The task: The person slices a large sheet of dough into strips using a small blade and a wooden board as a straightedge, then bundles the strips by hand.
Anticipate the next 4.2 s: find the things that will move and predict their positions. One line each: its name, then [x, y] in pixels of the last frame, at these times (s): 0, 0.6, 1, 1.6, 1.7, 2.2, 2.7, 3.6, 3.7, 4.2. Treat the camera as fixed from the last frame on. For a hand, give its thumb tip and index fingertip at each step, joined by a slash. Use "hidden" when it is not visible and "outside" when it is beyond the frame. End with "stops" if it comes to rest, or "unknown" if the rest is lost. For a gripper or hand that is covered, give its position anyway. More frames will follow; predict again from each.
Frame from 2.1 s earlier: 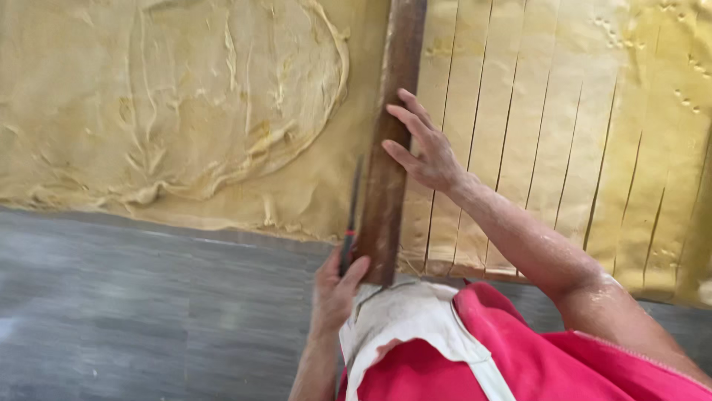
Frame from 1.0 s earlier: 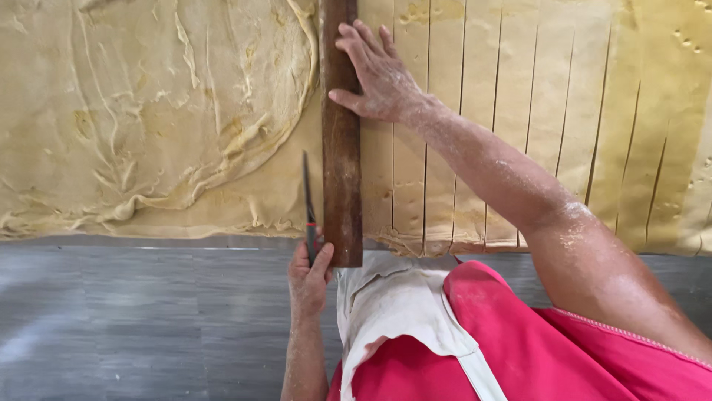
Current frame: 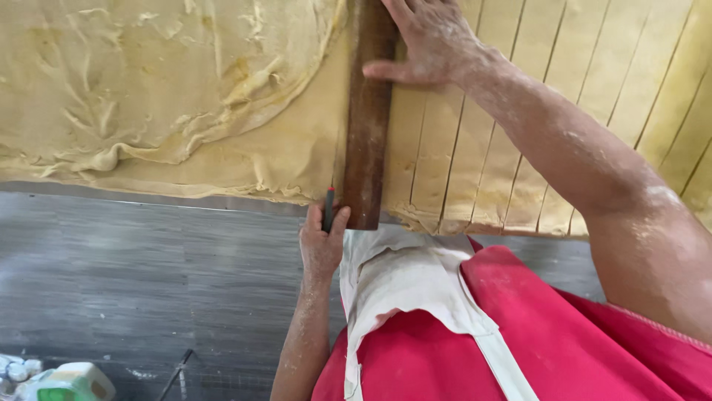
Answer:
long wooden board: [369, 98] [385, 67] [382, 50] [373, 50] [369, 57] [368, 63] [386, 88] [405, 80] [383, 84] [356, 73]
knife with red and grey handle: [330, 189] outside outside outside [345, 33] [342, 133] [356, 179] [356, 183] [331, 186] [316, 166]
left hand: [345, 209]/[333, 203] outside outside [354, 31]/outside [352, 86]/[335, 40] [349, 177]/[331, 136] [359, 226]/[345, 187] [374, 216]/[371, 200] [354, 224]/[352, 207] [336, 206]/[337, 190]
right hand: [373, 76]/outside [377, 107]/[388, 6] [374, 93]/outside [363, 84]/outside [363, 85]/outside [360, 137]/[348, 89] [375, 134]/[361, 101] [397, 58]/[409, 4] [375, 55]/outside [343, 44]/outside

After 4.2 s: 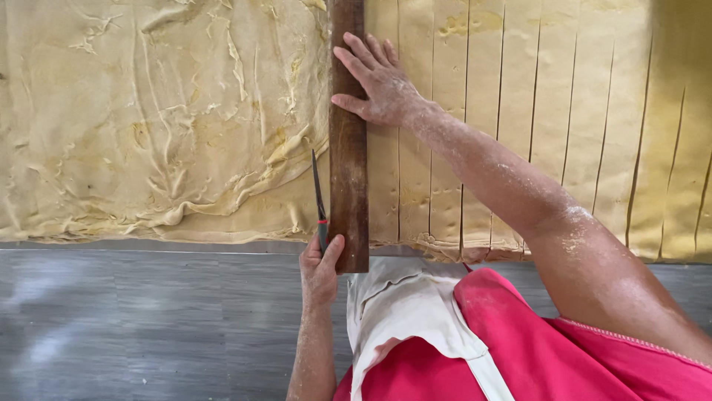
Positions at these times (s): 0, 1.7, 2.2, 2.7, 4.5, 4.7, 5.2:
long wooden board: [348, 123] [339, 118] [339, 150] [353, 144] [358, 144] [361, 132] [377, 153]
knife with red and grey handle: [319, 203] [310, 209] [306, 209] [289, 172] [339, 177] [345, 199] [357, 251]
left hand: [338, 237]/[339, 223] [329, 245]/[321, 236] [326, 242]/[318, 235] [304, 203]/[299, 192] [346, 218]/[329, 182] [347, 220]/[330, 179] [361, 303]/[345, 267]
right hand: [336, 101]/[339, 50] [334, 134]/[327, 51] unknown

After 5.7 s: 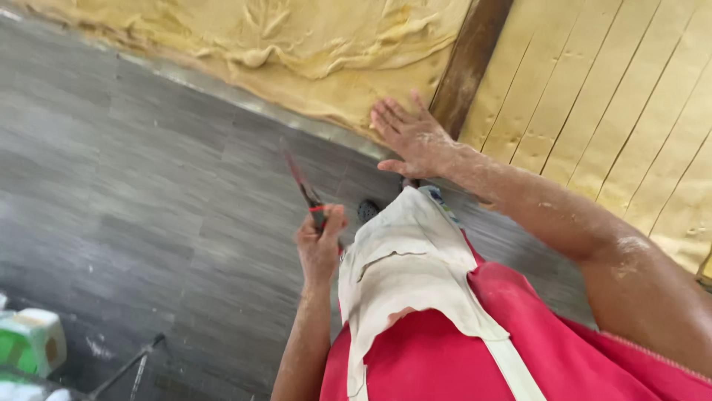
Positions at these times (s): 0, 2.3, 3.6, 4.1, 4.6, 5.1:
long wooden board: [472, 58] [389, 66] [418, 25] [399, 40] [393, 84] [406, 68]
knife with red and grey handle: [307, 189] [336, 158] hidden outside [366, 126] [356, 204]
left hand: [338, 209]/[341, 213] [355, 181]/[346, 169] outside [386, 37]/outside [360, 175]/[351, 133] [350, 241]/[339, 207]
right hand: [381, 167]/[374, 116] [392, 38]/outside [406, 69]/outside [397, 71]/outside [388, 104]/[379, 44] [387, 111]/[380, 89]

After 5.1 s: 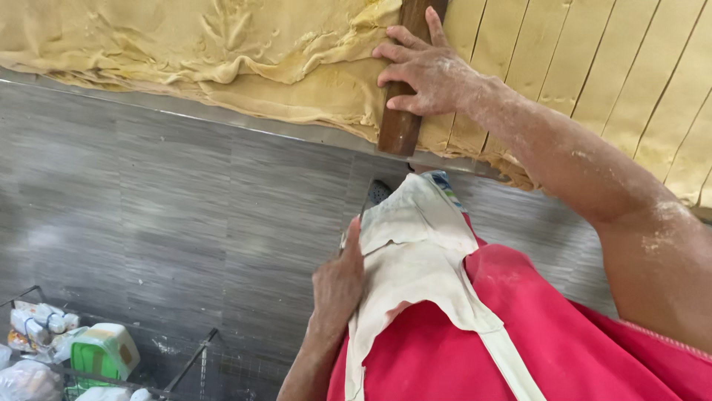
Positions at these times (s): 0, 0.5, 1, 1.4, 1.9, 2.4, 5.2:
long wooden board: [412, 58] [431, 39] [386, 38] [382, 35] [376, 67] [380, 69] [423, 80]
knife with red and grey handle: [365, 205] [384, 122] [319, 146] [325, 138] [315, 143] [330, 148] [371, 158]
left hand: [361, 242]/[349, 209] [401, 160]/[392, 147] [342, 182]/[339, 163] [345, 177]/[345, 161] [337, 181]/[327, 178] [334, 177]/[325, 175] [378, 192]/[378, 191]
right hand: [393, 107]/[384, 84] [442, 38]/outside [380, 10]/outside [376, 13]/outside [373, 18]/outside [383, 63]/outside [432, 58]/outside

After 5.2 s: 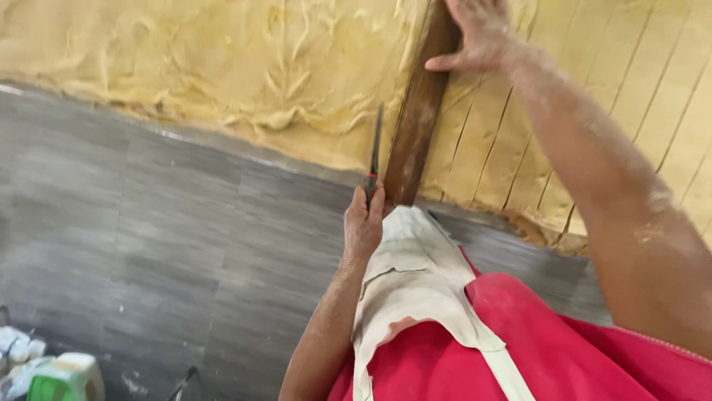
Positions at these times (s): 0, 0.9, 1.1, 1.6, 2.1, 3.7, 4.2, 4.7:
long wooden board: [424, 89] [396, 47] [395, 40] [383, 67] hidden [398, 47] [406, 58] [414, 69]
knife with red and grey handle: [375, 158] [344, 139] [342, 136] [322, 146] [329, 145] [383, 17] [371, 124] [360, 210]
left hand: [381, 190]/[381, 191] [358, 174]/[357, 160] [355, 172]/[353, 159] [341, 181]/[334, 175] [339, 169]/[334, 171] [378, 63]/[371, 22] [366, 175]/[358, 129] [350, 246]/[337, 214]
right hand: [433, 69]/outside [386, 23]/outside [385, 22]/outside unknown

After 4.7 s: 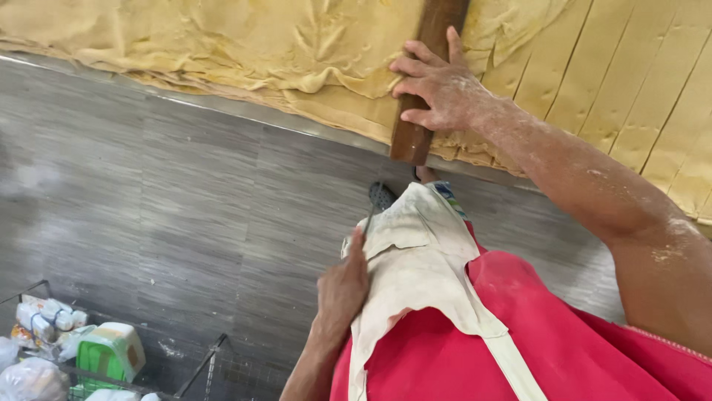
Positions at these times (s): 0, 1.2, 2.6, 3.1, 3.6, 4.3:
long wooden board: [428, 61] [470, 24] [406, 20] [399, 45] [408, 29] [421, 4]
knife with red and grey handle: [370, 212] [334, 176] [329, 144] [322, 141] [316, 127] hidden
left hand: [361, 248]/[347, 215] [367, 177]/[367, 169] [361, 176]/[358, 159] [356, 173]/[347, 167] [338, 151]/[326, 138] outside
right hand: [402, 119]/[395, 96] [414, 97]/[410, 69] outside outside unknown

